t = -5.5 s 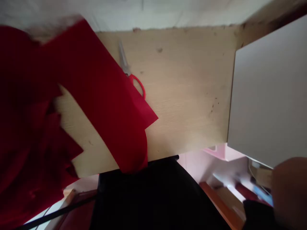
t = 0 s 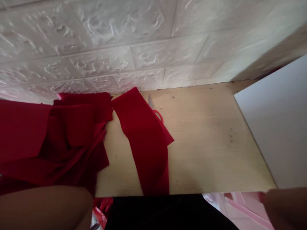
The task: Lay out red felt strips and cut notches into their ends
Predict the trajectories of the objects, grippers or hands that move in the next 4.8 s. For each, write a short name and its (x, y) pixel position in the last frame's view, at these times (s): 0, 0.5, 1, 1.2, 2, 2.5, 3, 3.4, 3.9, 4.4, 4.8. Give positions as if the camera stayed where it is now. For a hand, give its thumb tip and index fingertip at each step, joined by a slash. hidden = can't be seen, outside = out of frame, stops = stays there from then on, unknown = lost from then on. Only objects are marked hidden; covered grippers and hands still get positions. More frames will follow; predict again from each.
long red felt strip: (145, 137) (145, 137) (147, 141) (149, 140) (174, 120) (178, 125) (171, 126) (169, 130) (166, 120) (151, 118) (145, 114)

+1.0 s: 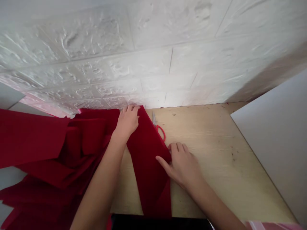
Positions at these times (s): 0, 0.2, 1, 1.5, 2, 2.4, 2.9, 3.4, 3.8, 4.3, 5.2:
long red felt strip: (149, 157) (151, 156) (176, 136) (180, 141) (172, 142) (171, 146) (168, 136) (154, 133) (148, 129) (171, 130) (170, 128)
left hand: (137, 116)/(139, 108) (134, 116)/(134, 109) (138, 133)/(133, 128) (129, 133)/(125, 122) (128, 132)/(124, 124) (133, 133)/(122, 123) (115, 129)/(108, 111) (202, 150)/(179, 111) (135, 111)/(133, 89) unknown
right hand: (160, 155)/(168, 153) (168, 153)/(171, 156) (184, 127)/(184, 122) (198, 130)/(201, 121) (208, 163)/(221, 135) (217, 159)/(218, 149) (226, 122)/(222, 120) (196, 118)/(188, 116) (176, 136)/(172, 129) (200, 141)/(192, 135) (196, 126)/(205, 137)

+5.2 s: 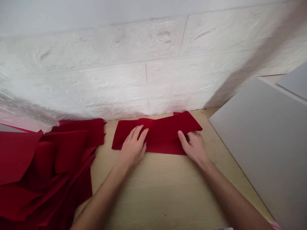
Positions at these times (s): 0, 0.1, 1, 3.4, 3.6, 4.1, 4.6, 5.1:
long red felt strip: (158, 135) (159, 134) (148, 135) (147, 140) (143, 140) (144, 141) (143, 140) (152, 141)
left hand: (144, 141)/(148, 130) (143, 141)/(145, 130) (109, 135)/(107, 137) (100, 156)/(97, 159) (85, 151)/(87, 155) (90, 159)/(93, 159) (113, 153)/(109, 146) (150, 146)/(147, 130)
right hand: (177, 132)/(186, 142) (175, 134)/(185, 142) (170, 141)/(179, 132) unknown

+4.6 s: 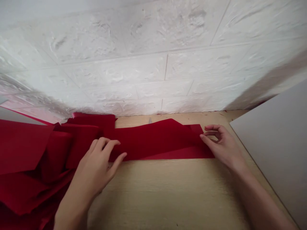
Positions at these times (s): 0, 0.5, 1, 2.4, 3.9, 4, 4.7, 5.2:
long red felt strip: (156, 141) (164, 143) (162, 146) (176, 171) (175, 154) (176, 153) (174, 154) (159, 152)
red-handled scissors: (150, 120) (150, 120) (150, 120) (205, 118) (211, 129) stops
left hand: (125, 153)/(120, 145) (162, 148)/(159, 130) (157, 141)/(153, 128) (228, 127)/(226, 129) (130, 163)/(107, 140) (126, 160)/(109, 143) (118, 144)/(111, 142) (102, 138)/(94, 133)
right hand: (200, 133)/(206, 129) (206, 131)/(210, 128) (205, 140)/(203, 131) (200, 160)/(194, 148) unknown

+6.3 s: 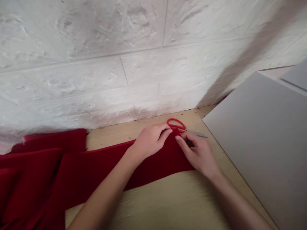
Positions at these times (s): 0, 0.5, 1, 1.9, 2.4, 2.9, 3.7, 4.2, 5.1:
long red felt strip: (118, 167) (117, 165) (117, 165) (131, 162) (131, 162) (132, 163) (133, 162) (117, 159) (116, 162)
left hand: (171, 131)/(170, 135) (169, 127)/(171, 130) (169, 126)/(169, 131) (152, 112)/(153, 118) (150, 111)/(151, 116) (151, 112)/(152, 117) (150, 111)/(153, 117) (160, 117)/(162, 121) (168, 121)/(171, 126)
right hand: (176, 136)/(177, 144) (179, 135)/(179, 144) (179, 136)/(177, 143) (178, 138)/(175, 137) (178, 137)/(179, 140) (179, 137)/(183, 142) (181, 135)/(187, 140) (187, 132)/(188, 126) (173, 128)/(169, 129)

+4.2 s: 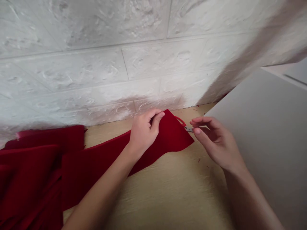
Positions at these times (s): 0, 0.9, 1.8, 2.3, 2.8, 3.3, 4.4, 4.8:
long red felt strip: (118, 155) (117, 158) (127, 163) (129, 162) (118, 157) (115, 155) (137, 165) (142, 156)
left hand: (162, 113)/(164, 117) (171, 117)/(173, 121) (156, 106)/(160, 110) (157, 107)/(160, 110) (172, 120)/(179, 123) (169, 118)/(168, 114) (96, 143)/(90, 142) unknown
right hand: (189, 128)/(190, 123) (175, 124)/(171, 125) (184, 137)/(183, 139) (186, 137)/(185, 139) (176, 122)/(173, 120) (171, 120)/(172, 129) (188, 128)/(189, 135) (186, 130)/(189, 136)

